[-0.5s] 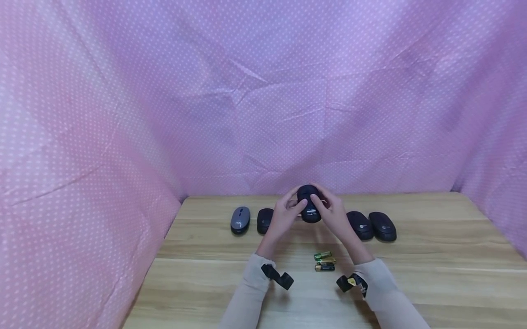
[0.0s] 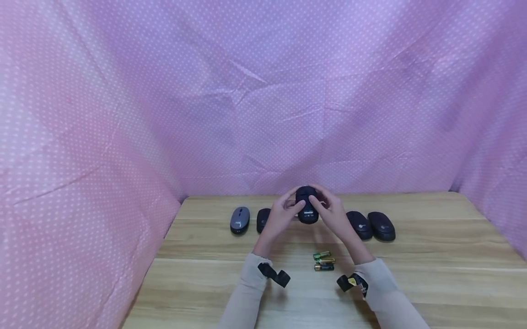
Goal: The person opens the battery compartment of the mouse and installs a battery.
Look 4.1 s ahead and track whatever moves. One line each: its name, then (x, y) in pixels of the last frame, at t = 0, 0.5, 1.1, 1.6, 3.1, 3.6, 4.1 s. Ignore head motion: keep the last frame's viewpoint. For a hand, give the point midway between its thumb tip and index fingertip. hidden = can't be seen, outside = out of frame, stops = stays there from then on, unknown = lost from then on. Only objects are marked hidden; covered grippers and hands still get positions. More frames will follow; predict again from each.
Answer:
black wireless mouse: (307, 205) (304, 208) (304, 215) (293, 210) (285, 201) stops
black battery cover: (306, 191) (306, 193) (311, 194) (318, 189) (293, 248) stops
left hand: (301, 194) (302, 199) (304, 205) (290, 200) (279, 191) stops
right hand: (308, 192) (309, 195) (312, 196) (319, 194) (292, 250) stops

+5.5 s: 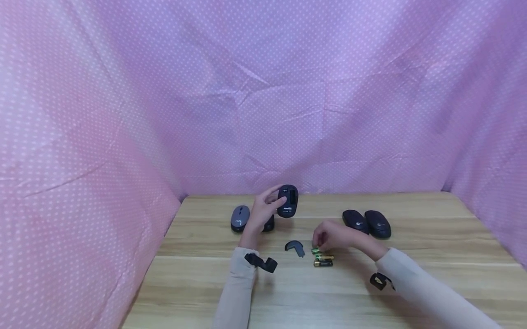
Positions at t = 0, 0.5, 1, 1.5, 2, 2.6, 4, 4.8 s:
black wireless mouse: (287, 201) (288, 202) (290, 203) (292, 203) (291, 203) (293, 205) (300, 205) (303, 205)
green AA battery: (318, 250) (314, 243) (306, 209) (307, 199) (307, 200) stops
left hand: (283, 193) (283, 193) (286, 194) (288, 195) (287, 194) (290, 197) (295, 196) (300, 197)
right hand: (317, 252) (314, 247) (305, 212) (307, 198) (305, 201) (306, 199) (305, 192) (307, 193)

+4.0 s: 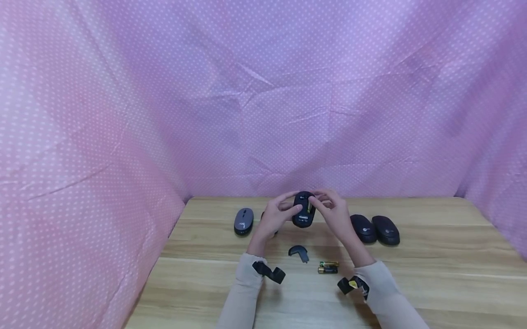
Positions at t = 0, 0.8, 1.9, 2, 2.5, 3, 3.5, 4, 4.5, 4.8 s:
black wireless mouse: (304, 209) (307, 210) (302, 212) (298, 209) (282, 201) (283, 202) (287, 204) (290, 206) (292, 208) (294, 209)
black battery cover: (299, 251) (299, 251) (299, 251) (299, 251) (299, 251) (297, 251) (294, 254) (296, 248) (306, 229) (314, 210)
green AA battery: (310, 206) (313, 207) (308, 210) (303, 206) (287, 196) (288, 198) (291, 199) (294, 202) (297, 203) (299, 205)
left hand: (299, 200) (304, 201) (299, 203) (293, 200) (275, 192) (276, 193) (280, 195) (283, 197) (286, 198) (288, 199)
right hand: (309, 196) (311, 197) (305, 201) (304, 203) (294, 232) (296, 250) (294, 255) (297, 250) (307, 234) (315, 215)

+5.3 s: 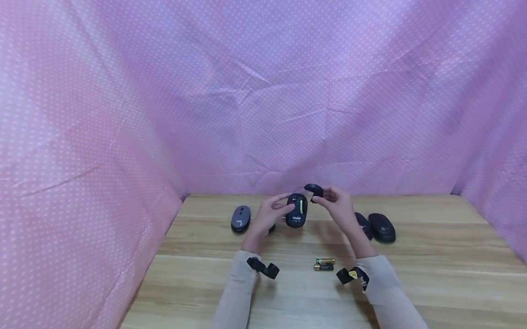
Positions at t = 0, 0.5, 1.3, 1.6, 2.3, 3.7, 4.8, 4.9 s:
black wireless mouse: (296, 210) (302, 214) (301, 212) (301, 212) (301, 211) (305, 212) stops
black battery cover: (315, 190) (310, 191) (309, 191) (307, 192) (303, 193) (309, 194) stops
green AA battery: (301, 207) (308, 211) (306, 209) (306, 210) (306, 210) (311, 211) stops
left hand: (292, 201) (299, 205) (297, 202) (297, 202) (296, 201) (302, 203) stops

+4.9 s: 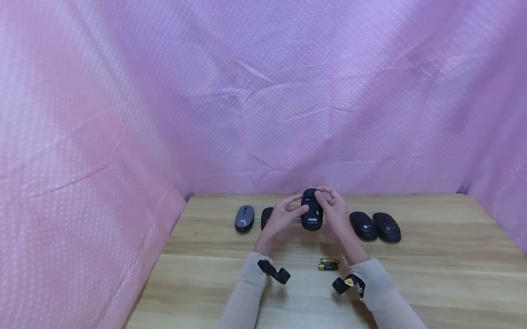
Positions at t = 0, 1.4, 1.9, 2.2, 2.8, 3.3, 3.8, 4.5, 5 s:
black wireless mouse: (312, 210) (307, 208) (306, 208) (307, 209) (305, 207) (305, 204) (307, 204) (303, 206) (301, 212)
black battery cover: (312, 194) (307, 194) (306, 195) (307, 195) (305, 194) (305, 192) (308, 195) (303, 208) hidden
left hand: (306, 201) (301, 199) (301, 198) (301, 199) (298, 202) (297, 204) (299, 202) (299, 205) (298, 213)
right hand: (316, 191) (308, 197) (308, 196) (308, 198) (311, 206) (312, 203) (313, 204) (308, 208) (305, 214)

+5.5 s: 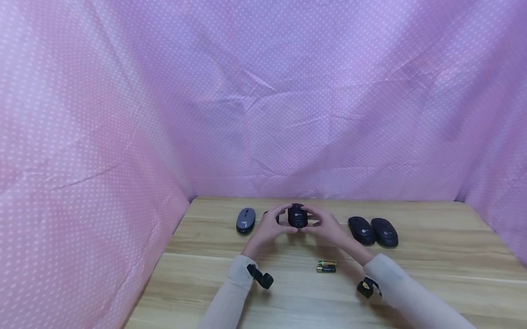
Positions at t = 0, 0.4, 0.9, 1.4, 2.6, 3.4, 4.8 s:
black wireless mouse: (298, 216) (295, 217) (294, 221) (295, 222) (322, 225) stops
left hand: (295, 218) (292, 220) (291, 224) (293, 225) (320, 227) (321, 229) (356, 234)
right hand: (301, 220) (298, 221) (297, 224) (298, 226) (326, 228) (326, 230) (363, 233)

